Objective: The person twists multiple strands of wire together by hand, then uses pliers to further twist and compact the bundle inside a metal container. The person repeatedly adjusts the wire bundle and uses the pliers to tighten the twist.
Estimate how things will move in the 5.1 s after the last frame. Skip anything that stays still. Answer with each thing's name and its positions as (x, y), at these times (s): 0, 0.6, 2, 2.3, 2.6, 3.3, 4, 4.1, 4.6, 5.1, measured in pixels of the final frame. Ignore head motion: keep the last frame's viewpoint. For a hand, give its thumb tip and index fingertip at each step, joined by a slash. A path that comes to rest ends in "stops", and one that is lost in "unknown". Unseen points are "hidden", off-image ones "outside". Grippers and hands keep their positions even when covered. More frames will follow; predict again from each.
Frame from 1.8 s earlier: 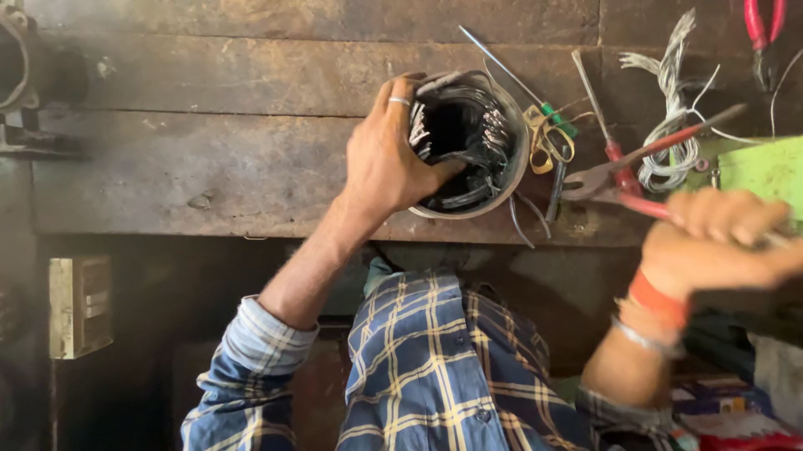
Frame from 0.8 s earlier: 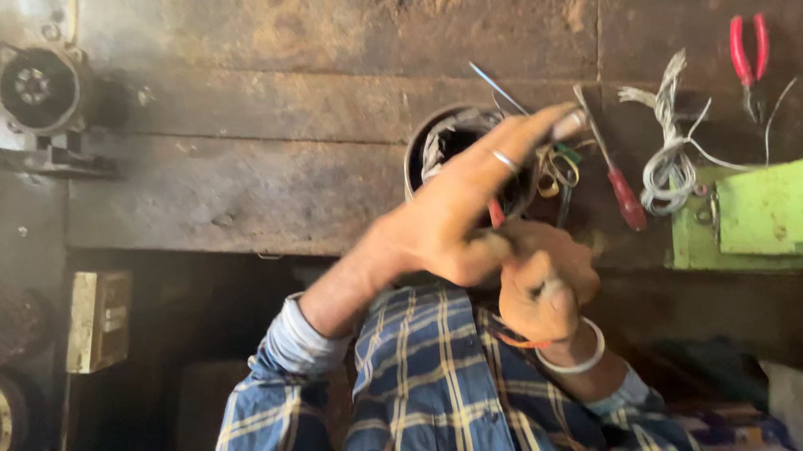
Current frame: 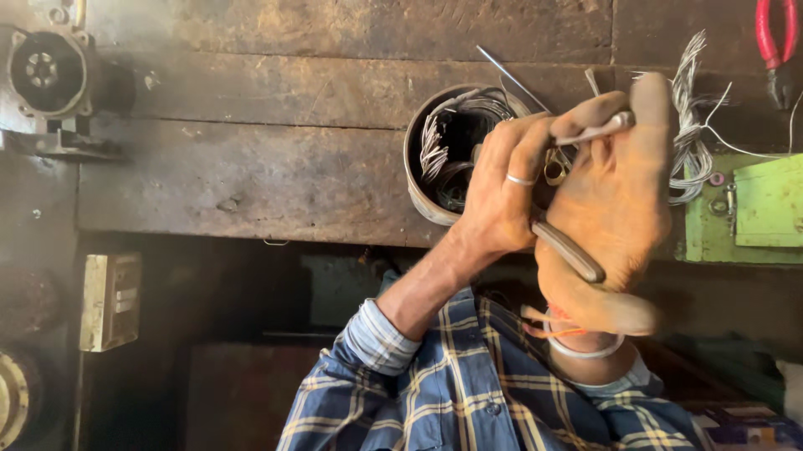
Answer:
red-handled cable cutter pliers: (550, 188) (551, 202) (510, 220) (671, 223) (605, 221) (599, 194) stops
round metal motor housing with wire windings: (467, 155) (487, 148) (483, 139) (475, 143) (470, 146) (466, 149) (471, 140) (475, 138) (478, 144) (483, 140)
left hand: (567, 193)/(543, 122) (455, 194)/(469, 97) (443, 147)/(444, 78) (436, 150)/(406, 81) (440, 148)/(430, 69) (431, 157)/(409, 88) (468, 192)/(451, 44) (462, 176)/(455, 48) (454, 164)/(469, 48) (460, 161)/(466, 42)
right hand: (629, 316)/(640, 83) (668, 255)/(590, 193) (525, 309)/(485, 268) (593, 265)/(598, 259) (580, 245)/(604, 262) (473, 172)/(499, 45) (487, 193)/(506, 41) (486, 196)/(503, 40) (481, 157)/(489, 53) (610, 126)/(625, 98)

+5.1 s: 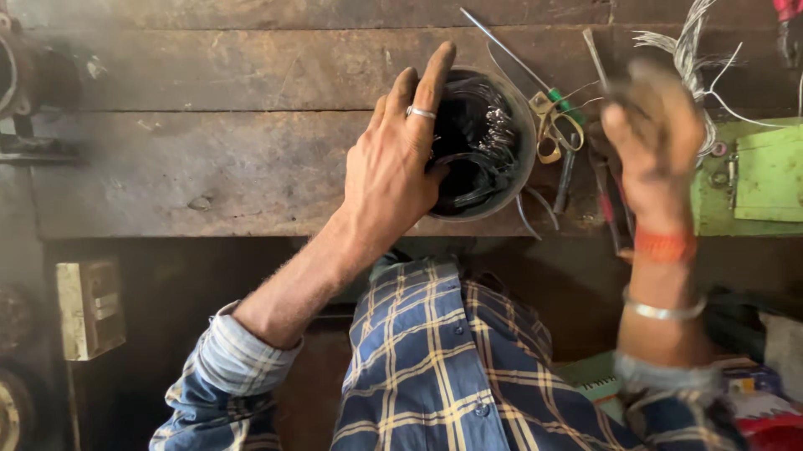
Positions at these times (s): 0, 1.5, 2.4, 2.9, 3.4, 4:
red-handled cable cutter pliers: (607, 200) (512, 175) (503, 174) (524, 217) (511, 215) (475, 215)
round metal motor housing with wire windings: (467, 145) (452, 158) (450, 167) (450, 167) (458, 160) (461, 148)
left hand: (443, 167)/(439, 40) (431, 168)/(396, 75) (493, 260)/(482, 130) (538, 207)/(507, 157) (454, 215)/(451, 125) (439, 149)/(405, 54)
right hand: (609, 116)/(625, 79) (760, 430)/(653, 368) (490, 285)/(595, 132) (572, 378)/(583, 185) (651, 263)/(603, 206) (503, 255)/(471, 252)

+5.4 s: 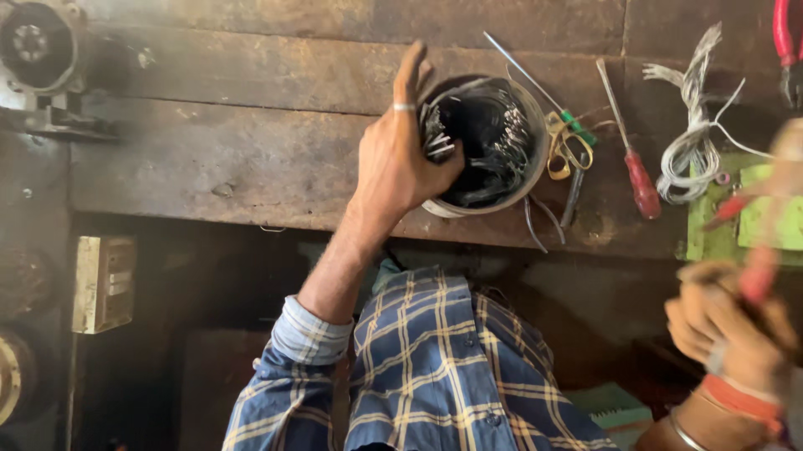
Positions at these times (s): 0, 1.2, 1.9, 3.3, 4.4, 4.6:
red-handled cable cutter pliers: (765, 219) (599, 178) hidden (597, 188) (615, 204) (616, 188)
round metal motor housing with wire windings: (478, 145) (492, 143) (480, 144) (489, 167) (480, 196) (488, 184)
left hand: (449, 154)/(410, 50) (461, 189)/(526, 62) (467, 198)/(513, 56) (470, 193)/(503, 74) (460, 217)/(505, 102) (486, 191)/(513, 80)
right hand: (711, 299)/(685, 278) (575, 215)/(590, 216) (494, 200)/(480, 77) (601, 236)/(615, 221) (744, 215)/(666, 224) outside/(738, 293)

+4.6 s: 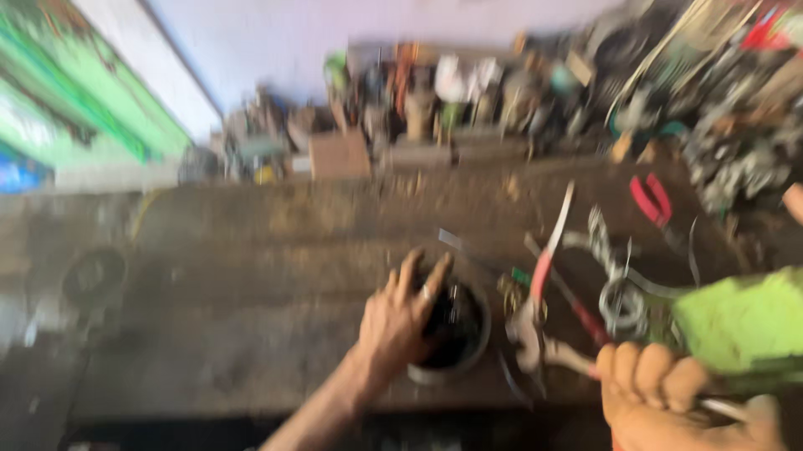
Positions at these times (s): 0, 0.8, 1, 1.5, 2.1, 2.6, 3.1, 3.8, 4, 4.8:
red-handled cable cutter pliers: (552, 326) (427, 295) (439, 302) (427, 307) (441, 335) (433, 344) (425, 352) (436, 372) (430, 378) (419, 368)
round metal motor housing with wire windings: (442, 331) (423, 288) (423, 288) (423, 288) (423, 288) (423, 288) (421, 285) (421, 277) (417, 283) (416, 283)
left hand: (447, 337)/(449, 253) (443, 290)/(409, 203) (442, 332)/(442, 231) (492, 340)/(399, 264) (484, 326)/(433, 274) (469, 336)/(463, 316) (401, 317)/(393, 232) (409, 317)/(397, 228) (401, 319)/(398, 229) (375, 278)/(387, 237)
right hand: (745, 397)/(679, 415) (536, 423)/(499, 406) (528, 418)/(490, 397) (439, 393)/(432, 228) outside/(440, 263) (458, 398)/(449, 383) outside/(421, 436) (444, 418)/(432, 433) (429, 446)/outside (438, 450)/(473, 437)

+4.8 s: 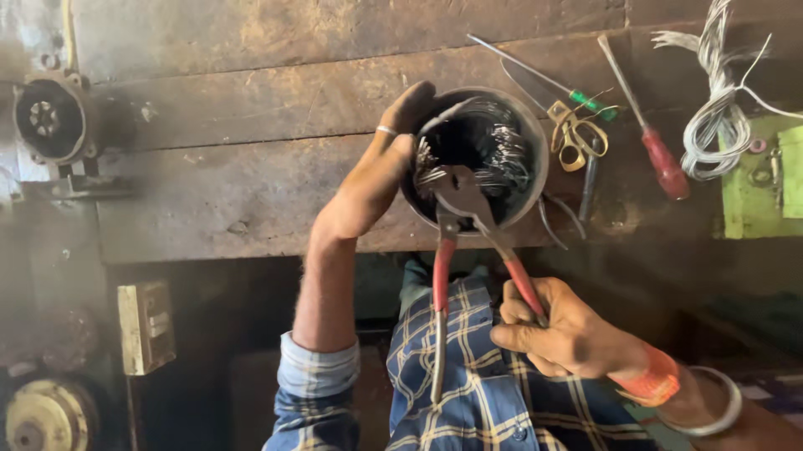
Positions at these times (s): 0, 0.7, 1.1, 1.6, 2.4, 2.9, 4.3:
red-handled cable cutter pliers: (474, 251) (489, 259) (501, 255) (537, 270) (439, 250) (440, 258) (625, 178)
round metal motor housing with wire windings: (473, 160) (496, 159) (496, 159) (496, 159) (496, 159) (496, 159) (477, 148)
left hand: (415, 159)/(422, 88) (438, 241)/(389, 171) (472, 286)/(466, 273) (469, 253)/(420, 195) (425, 293)/(391, 236) (309, 386)/(370, 377) (462, 194)/(415, 68)
right hand: (502, 333)/(540, 318) (539, 364)/(470, 320) (563, 376)/(451, 328) (604, 410)/(418, 303) (490, 397)/(486, 417) (509, 358)/(491, 368) (606, 224)/(625, 209)

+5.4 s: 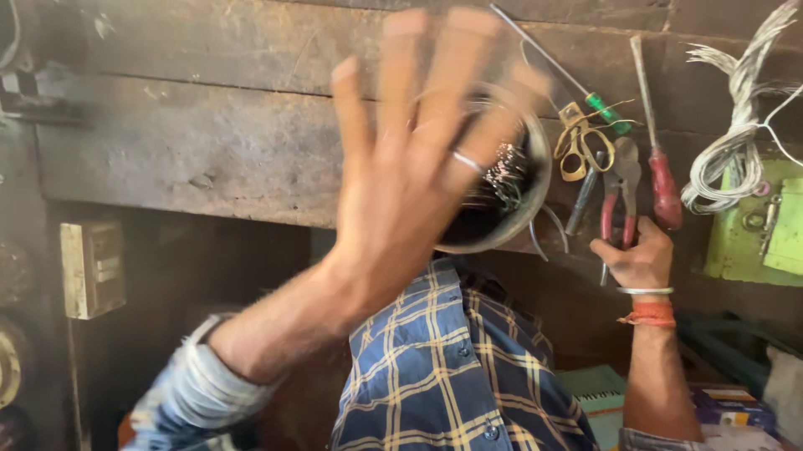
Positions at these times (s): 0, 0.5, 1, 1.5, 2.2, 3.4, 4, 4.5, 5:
red-handled cable cutter pliers: (620, 198) (621, 199) (624, 198) (627, 203) (676, 250) (623, 188) (623, 188) (623, 188) (626, 206)
round metal motor housing with wire windings: (474, 168) (458, 164) (459, 171) (487, 191) (480, 169) (456, 185) (488, 177) (468, 183) (458, 200)
left hand: (431, 173)/(521, 84) (524, 199)/(556, 161) (560, 188)/(581, 140) (470, 153)/(461, 152) (495, 80)/(476, 53) (486, 257)/(425, 195) (462, 228)/(457, 230) (477, 238)/(446, 220) (458, 237)/(451, 233)
right hand: (597, 239)/(623, 246) (598, 241)/(622, 236) (602, 240)/(625, 236) (598, 238)/(624, 238) (655, 331)/(667, 290) (495, 231)/(498, 159) (530, 240)/(553, 223) (595, 200)/(606, 187) (595, 256)/(618, 247)

